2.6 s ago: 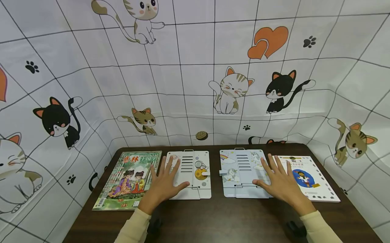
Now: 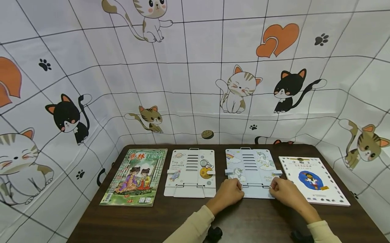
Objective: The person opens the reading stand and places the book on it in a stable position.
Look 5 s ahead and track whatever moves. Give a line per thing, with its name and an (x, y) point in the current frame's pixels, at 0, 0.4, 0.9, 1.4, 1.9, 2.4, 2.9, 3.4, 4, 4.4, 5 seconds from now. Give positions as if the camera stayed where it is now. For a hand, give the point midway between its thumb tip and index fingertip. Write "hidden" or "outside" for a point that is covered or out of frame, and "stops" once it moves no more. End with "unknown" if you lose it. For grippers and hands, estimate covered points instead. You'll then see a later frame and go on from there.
left hand: (237, 191) (239, 190) (239, 191) (239, 191) (230, 169) (227, 163) (227, 162) (224, 157) (226, 157) (226, 155) (225, 151)
right hand: (268, 189) (269, 190) (268, 193) (268, 193) (274, 168) (271, 167) (273, 165) (276, 161) (275, 160) (275, 161) (274, 167)

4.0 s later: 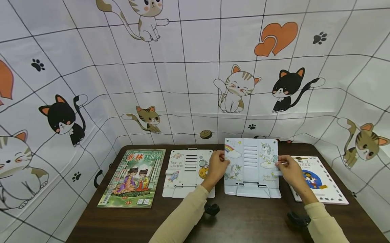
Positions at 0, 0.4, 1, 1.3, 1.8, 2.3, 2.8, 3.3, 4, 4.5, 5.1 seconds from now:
light blue unicorn reading stand: (251, 167) (251, 166) (249, 165) (247, 166) (243, 166) (237, 167) (231, 168) stops
left hand: (225, 157) (225, 155) (224, 151) (223, 149) (222, 145) (223, 140) (221, 136) (220, 136) (220, 158) (225, 164) (223, 162)
right hand: (273, 160) (274, 160) (273, 166) (271, 171) (260, 175) (247, 180) (232, 180) (225, 178) (225, 177) (231, 175) (272, 168)

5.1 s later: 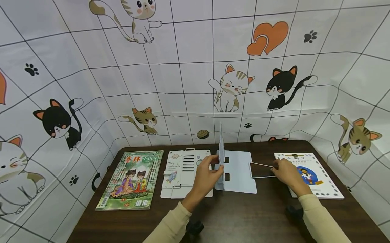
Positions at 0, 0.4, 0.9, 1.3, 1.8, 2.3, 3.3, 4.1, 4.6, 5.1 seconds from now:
light blue unicorn reading stand: (226, 167) (227, 166) (230, 162) (235, 160) (237, 161) (237, 161) (238, 161) (238, 162) (238, 163) (239, 166)
left hand: (219, 161) (217, 157) (215, 152) (214, 147) (211, 143) (213, 142) (212, 145) (212, 149) (212, 154) (216, 157)
right hand: (269, 166) (270, 170) (273, 181) (270, 197) (253, 211) (242, 216) (242, 191) (244, 177) stops

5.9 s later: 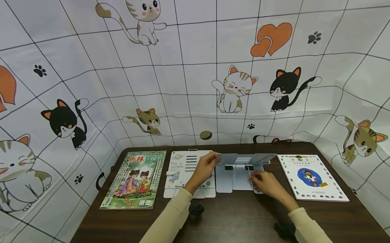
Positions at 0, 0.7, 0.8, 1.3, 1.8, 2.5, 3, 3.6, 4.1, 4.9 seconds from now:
left hand: (220, 158) (220, 159) (220, 158) (218, 159) (218, 160) (225, 168) (235, 175) (251, 183) (252, 182) (236, 147)
right hand: (246, 178) (247, 179) (249, 177) (271, 155) (270, 152) (272, 144) (264, 136) (251, 132) (248, 131) (269, 162)

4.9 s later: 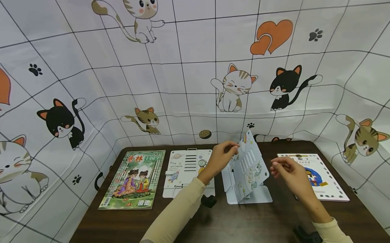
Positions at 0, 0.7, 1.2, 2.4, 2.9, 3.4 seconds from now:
light blue unicorn reading stand: (247, 169) (246, 169) (246, 169) (248, 168) (249, 160) (243, 153)
left hand: (236, 147) (236, 142) (238, 141) (229, 143) (224, 145) (218, 147)
right hand: (269, 162) (258, 185) (254, 185) (267, 178) (274, 157) (265, 143)

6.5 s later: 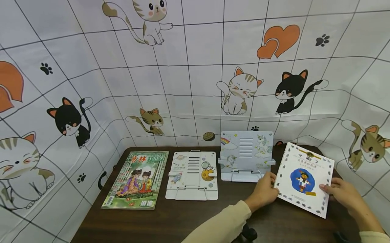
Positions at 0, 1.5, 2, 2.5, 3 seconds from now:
white picture book with blue circle: (303, 180) (264, 139) (252, 134) (247, 140) (247, 150)
left hand: (274, 184) (240, 144) (231, 138) (227, 143) (226, 151)

